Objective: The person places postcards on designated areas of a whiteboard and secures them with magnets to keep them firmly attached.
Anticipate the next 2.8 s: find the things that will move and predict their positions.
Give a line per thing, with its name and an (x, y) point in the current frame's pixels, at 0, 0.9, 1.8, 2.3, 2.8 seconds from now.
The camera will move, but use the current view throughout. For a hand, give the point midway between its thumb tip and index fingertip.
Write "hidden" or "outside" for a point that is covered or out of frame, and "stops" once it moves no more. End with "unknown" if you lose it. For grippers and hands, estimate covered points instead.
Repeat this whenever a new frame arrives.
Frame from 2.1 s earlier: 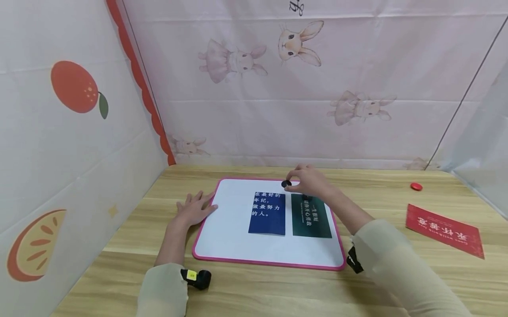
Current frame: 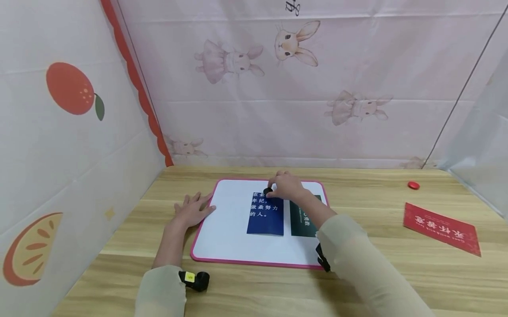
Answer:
right hand: (264, 192) (263, 194) (264, 192) (280, 180) (315, 181)

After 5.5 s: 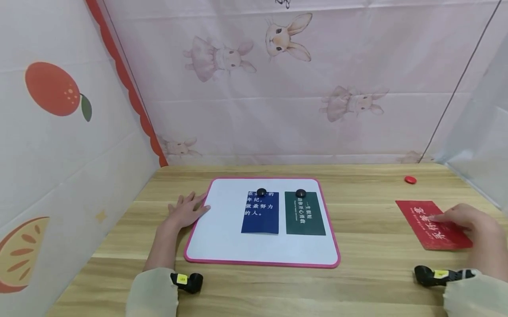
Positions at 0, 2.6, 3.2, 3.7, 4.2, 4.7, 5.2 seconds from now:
red postcard: hidden hidden hidden (392, 199) (378, 193) (365, 185) (355, 183)

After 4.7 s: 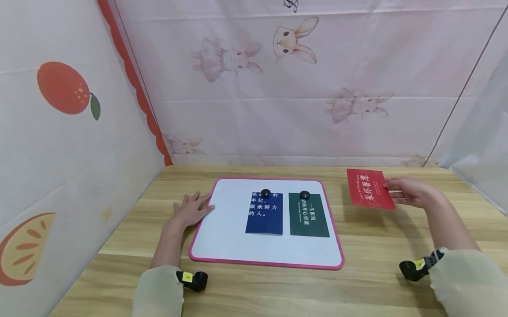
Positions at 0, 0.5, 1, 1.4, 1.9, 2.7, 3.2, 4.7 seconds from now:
red postcard: (370, 188) (360, 185) (345, 184) (331, 185) (319, 184) (301, 184) (292, 184) (267, 190)
right hand: (379, 183) (368, 178) (352, 177) (339, 176) (327, 174) (310, 173) (300, 174) (276, 180)

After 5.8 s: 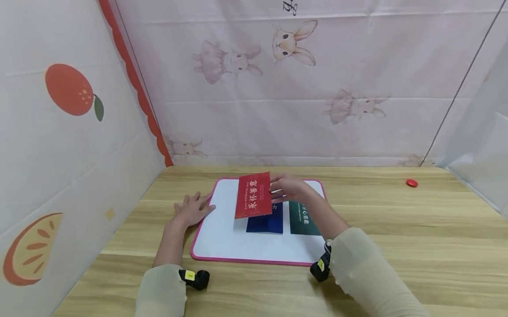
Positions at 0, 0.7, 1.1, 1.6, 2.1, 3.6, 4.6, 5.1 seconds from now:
red postcard: (254, 195) (246, 197) (240, 201) (235, 205) (232, 207) (227, 211) stops
right hand: (263, 185) (256, 188) (250, 190) (245, 193) (242, 196) (241, 203) (254, 197) (285, 193)

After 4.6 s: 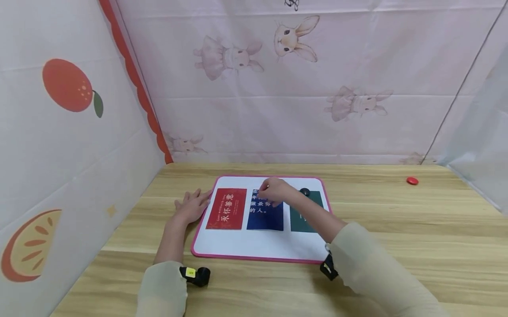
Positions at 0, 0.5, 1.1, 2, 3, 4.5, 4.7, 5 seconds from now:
right hand: (255, 195) (285, 191) (328, 182) (378, 176) (412, 180) unknown

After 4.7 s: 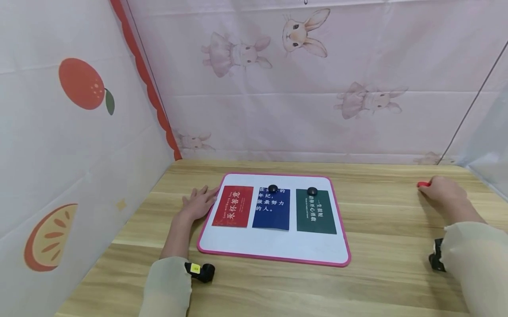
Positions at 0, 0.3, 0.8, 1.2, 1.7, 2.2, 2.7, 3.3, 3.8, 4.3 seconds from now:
red round magnet: (423, 184) (418, 181) (409, 178) (405, 177) (401, 176) (398, 175) (390, 175) (381, 172) (374, 171) (366, 170)
right hand: (421, 190) (412, 186) (403, 179) (399, 177) (396, 177) (393, 176) (385, 175) (377, 175) (370, 173) (362, 172)

